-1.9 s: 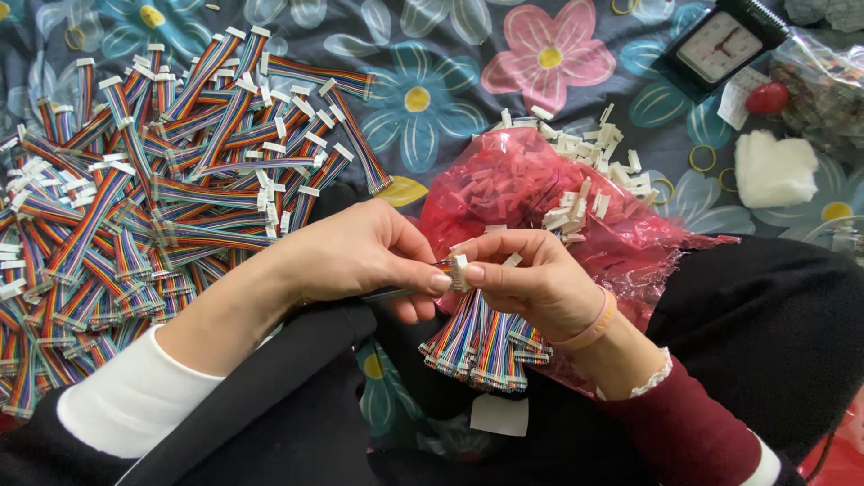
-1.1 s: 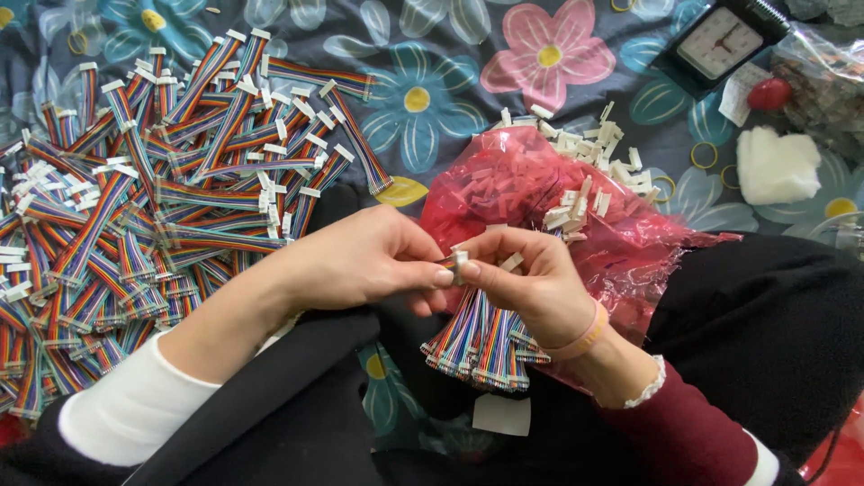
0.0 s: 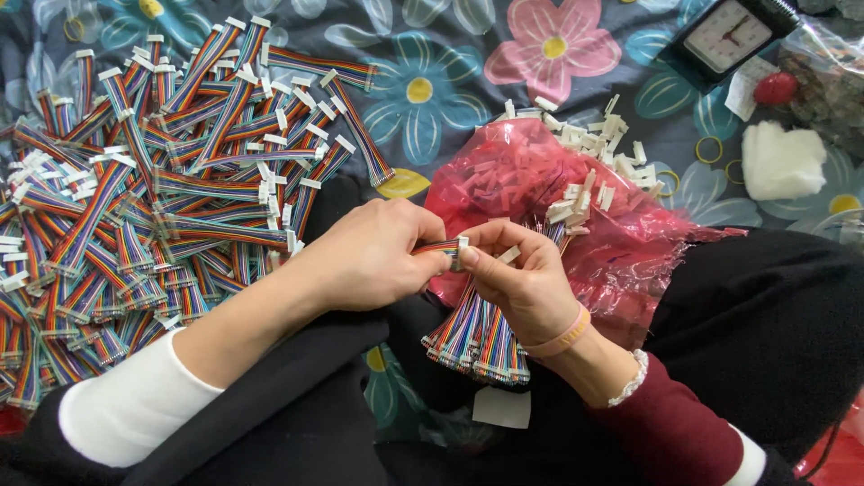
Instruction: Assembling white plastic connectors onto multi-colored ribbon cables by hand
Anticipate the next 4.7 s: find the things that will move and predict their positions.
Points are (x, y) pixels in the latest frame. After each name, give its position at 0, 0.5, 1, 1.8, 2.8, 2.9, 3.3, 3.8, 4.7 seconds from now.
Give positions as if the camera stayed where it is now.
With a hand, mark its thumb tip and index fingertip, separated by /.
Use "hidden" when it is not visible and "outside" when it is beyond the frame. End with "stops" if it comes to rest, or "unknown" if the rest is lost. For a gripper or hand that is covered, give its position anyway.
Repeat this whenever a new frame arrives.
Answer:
rainbow ribbon cable: hidden hidden hidden (465, 217) (454, 145) (446, 151) (412, 162) (395, 191) (417, 299)
left hand: (445, 252)/(436, 275) (304, 202)/(283, 191) (437, 290)/(446, 264) (441, 205)/(445, 217) (472, 221)/(491, 201) (474, 227)/(483, 206) (459, 178)/(465, 173) (358, 102)/(378, 107) (467, 241)/(471, 245)
right hand: (462, 250)/(462, 243) (519, 269)/(524, 276) (539, 308)/(535, 310) (512, 213)/(514, 214) (460, 246)/(458, 255) (455, 249)/(456, 263) (458, 247)/(459, 259) (446, 277)/(446, 285) (470, 195)/(459, 197)

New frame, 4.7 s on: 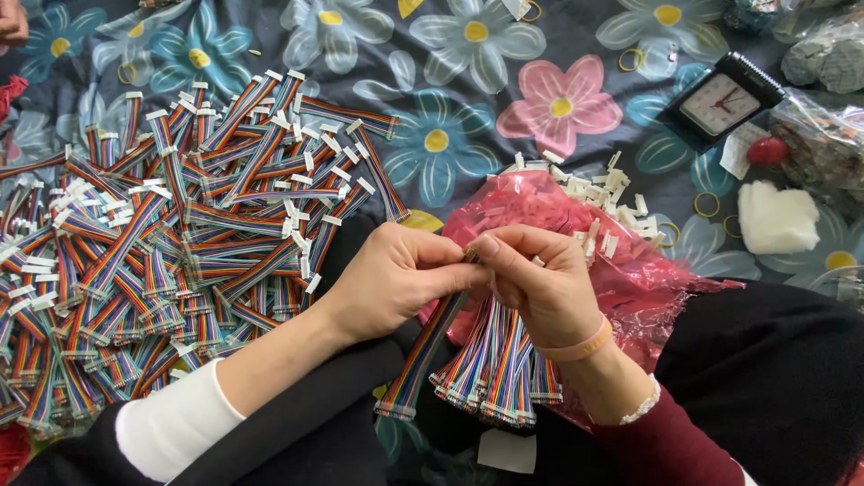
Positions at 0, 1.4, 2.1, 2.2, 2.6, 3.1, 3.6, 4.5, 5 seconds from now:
rainbow ribbon cable: (432, 335) (431, 341) (428, 335) (430, 336) (469, 230) (460, 263) (468, 287) (410, 313) (409, 314)
white plastic connector: hidden hidden hidden hidden hidden hidden (497, 276) (475, 292) (473, 295)
left hand: (481, 281)/(484, 285) (483, 282)/(481, 289) (481, 280)/(482, 283) (483, 275)/(487, 277) (479, 231)/(488, 238) (463, 275)/(462, 296) (470, 297)/(480, 305) (452, 313)/(453, 325) (450, 311)/(451, 322)
right hand: (485, 240)/(474, 240) (489, 239)/(480, 258) (484, 253)/(471, 254) (480, 248)/(475, 249) (543, 201)/(489, 209) (490, 256)/(481, 246) (486, 289)/(472, 262) (486, 296)/(470, 283) (482, 298)/(468, 286)

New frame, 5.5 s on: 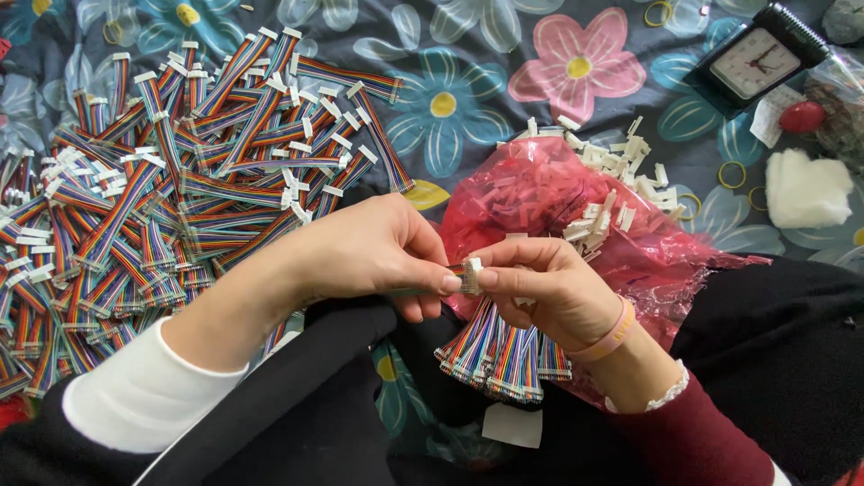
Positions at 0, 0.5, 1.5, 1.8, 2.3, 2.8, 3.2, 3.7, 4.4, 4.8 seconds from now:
rainbow ribbon cable: (445, 275) (452, 275) (458, 265) (453, 257) (393, 244) (395, 232) (390, 235) (391, 240) hidden hidden
white plastic connector: (473, 275) (468, 274) (474, 264) (473, 259) (485, 249) (492, 243) (487, 245) (485, 252) hidden hidden
left hand: (453, 288)/(454, 301) (454, 290)/(451, 304) (462, 278)/(460, 306) (457, 261)/(441, 280) (459, 260)/(448, 251) (476, 264)/(461, 250) (479, 260)/(468, 248) (472, 261)/(462, 251) (377, 268)/(382, 231) (399, 322)/(397, 297)
right hand: (484, 277)/(471, 264) (471, 273)/(466, 266) (478, 265)/(473, 258) (474, 258)/(473, 248) (487, 248)/(479, 241) (497, 245)/(487, 238) (492, 247)/(482, 239) (488, 253)/(482, 248) (596, 209)/(592, 208) (629, 207)/(606, 208)

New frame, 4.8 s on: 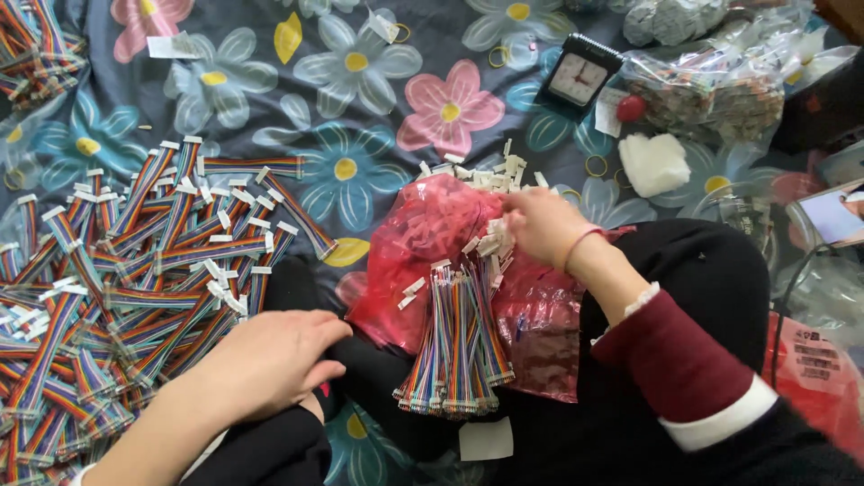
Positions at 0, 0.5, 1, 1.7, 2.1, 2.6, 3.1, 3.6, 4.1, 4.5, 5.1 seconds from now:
handful of white connectors: hidden hidden hidden hidden hidden (496, 248) (491, 230) (516, 218) (533, 193) (573, 202) (577, 230)
red plastic bag of connectors: (466, 267) (466, 267) (488, 266) (495, 273) (479, 268) (463, 265) (474, 266) stops
left hand: (343, 371)/(336, 349) (322, 384)/(315, 356) (318, 374)/(310, 348) (478, 265)/(470, 244) (474, 267)/(478, 242) (472, 260)/(483, 235) (495, 241)/(490, 228) (532, 227)/(533, 200) (465, 270)/(449, 259) (491, 347)/(449, 353) (454, 346)/(428, 342)
right hand: (516, 212)/(503, 217) (500, 273)/(465, 236) (484, 257)/(480, 253) (499, 271)/(490, 231) (499, 250)/(491, 234) (504, 239)/(489, 238) (481, 199)/(486, 217) (486, 186)/(490, 206) (529, 150)/(524, 175) (563, 140)/(555, 174) (572, 179)/(544, 195)

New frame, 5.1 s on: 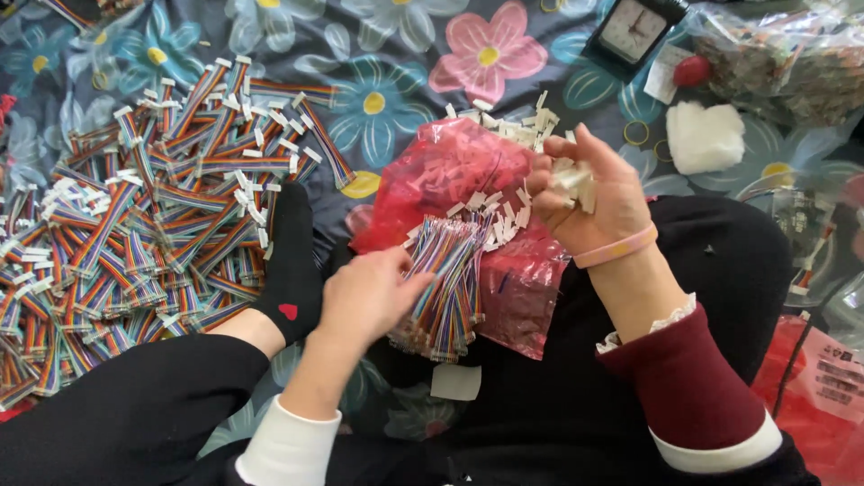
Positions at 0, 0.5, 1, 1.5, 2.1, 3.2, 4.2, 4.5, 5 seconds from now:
rainbow ribbon cable: hidden hidden (421, 272) (410, 270) (463, 239) (439, 225) (459, 222) (446, 210) (427, 195)
handful of white connectors: (572, 185) (546, 212) (476, 335) (488, 338) hidden hidden (507, 309) hidden hidden
pile of ribbon cables with connectors: (149, 229) (149, 229) (149, 229) (149, 229) (90, 244) (84, 192) (130, 245) stops
left hand: (430, 281)/(411, 275) (414, 295)/(405, 291) (407, 280)/(413, 246) (390, 253)/(384, 241) (366, 164)/(349, 141) (325, 114)/(327, 109) (390, 372)/(391, 312) (460, 250)/(465, 262) (467, 223)/(465, 225)
right hand: (577, 128)/(544, 142) (545, 159)/(527, 172) (419, 300)/(424, 332) (432, 321)/(460, 341) (452, 273)/(479, 293) (436, 272)/(425, 278) (459, 285)/(480, 285) (446, 267)/(445, 268) (448, 269)/(452, 270)

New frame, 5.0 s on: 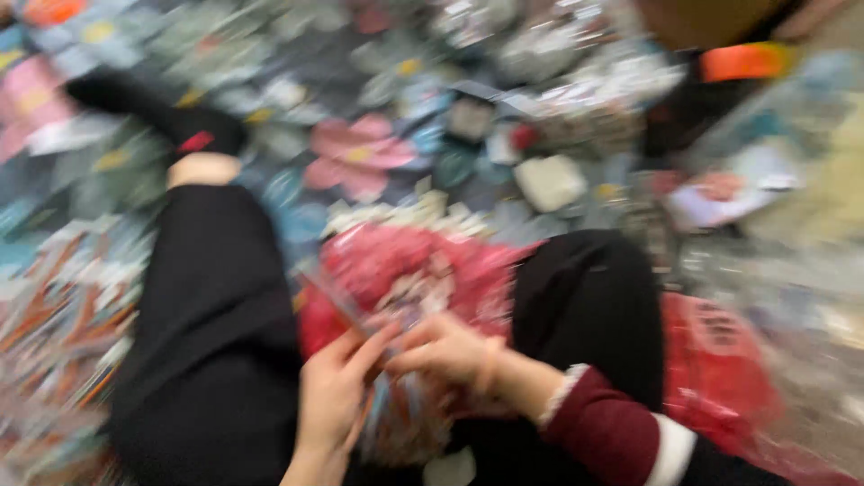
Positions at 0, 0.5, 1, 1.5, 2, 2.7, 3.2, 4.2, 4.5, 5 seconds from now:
rainbow ribbon cable: (346, 308) (334, 352) (401, 443) (395, 438) (369, 431) (378, 448) (374, 453) (328, 485) (323, 481) (323, 475)
white plastic connector: hidden hidden hidden hidden hidden hidden (431, 344) (397, 388) stops
handful of white connectors: hidden hidden (445, 361) (434, 342) (432, 355) (430, 370) (436, 375) (442, 385) stops
left hand: (394, 322)/(392, 324) (324, 322)/(338, 325) (412, 379)/(416, 374) (412, 374)/(415, 371) (385, 362)/(394, 357) (411, 385)/(418, 387) (406, 384)/(413, 389) (395, 430)/(399, 435) (388, 425)/(392, 433) (389, 424)/(393, 430)
right hand: (389, 369)/(393, 368) (395, 399)/(405, 401) (397, 337)/(385, 361) (388, 354)/(388, 360) (405, 310)/(372, 332) (394, 343)/(392, 354) (400, 370)/(379, 339) (403, 392)/(393, 385) stops

